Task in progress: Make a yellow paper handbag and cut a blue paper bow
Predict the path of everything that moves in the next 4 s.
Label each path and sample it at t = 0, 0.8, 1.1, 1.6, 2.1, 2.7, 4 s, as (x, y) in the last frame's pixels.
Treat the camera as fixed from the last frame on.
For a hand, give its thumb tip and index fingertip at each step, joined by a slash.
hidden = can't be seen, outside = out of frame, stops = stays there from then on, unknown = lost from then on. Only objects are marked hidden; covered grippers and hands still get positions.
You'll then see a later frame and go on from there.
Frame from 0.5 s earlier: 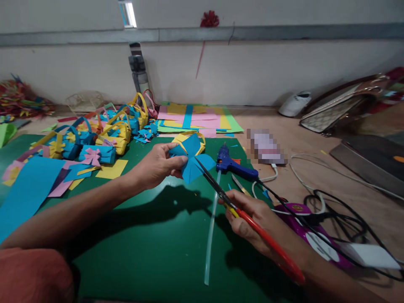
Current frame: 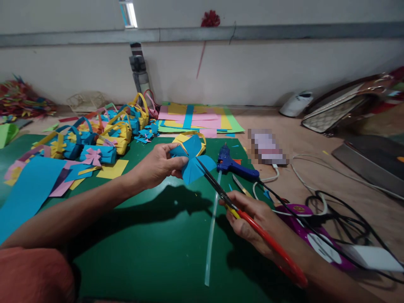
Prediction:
left hand: (195, 160)/(187, 159) (194, 158)/(187, 158) (192, 159)/(187, 159) (192, 162)/(188, 161) (194, 161)/(188, 160) (197, 162)/(185, 163) (192, 167)/(186, 169)
right hand: (229, 223)/(222, 213) (228, 227)/(221, 212) (224, 222)/(221, 212) (222, 215)/(222, 212) (222, 218)/(225, 215) (221, 226)/(224, 213) (224, 228)/(222, 215)

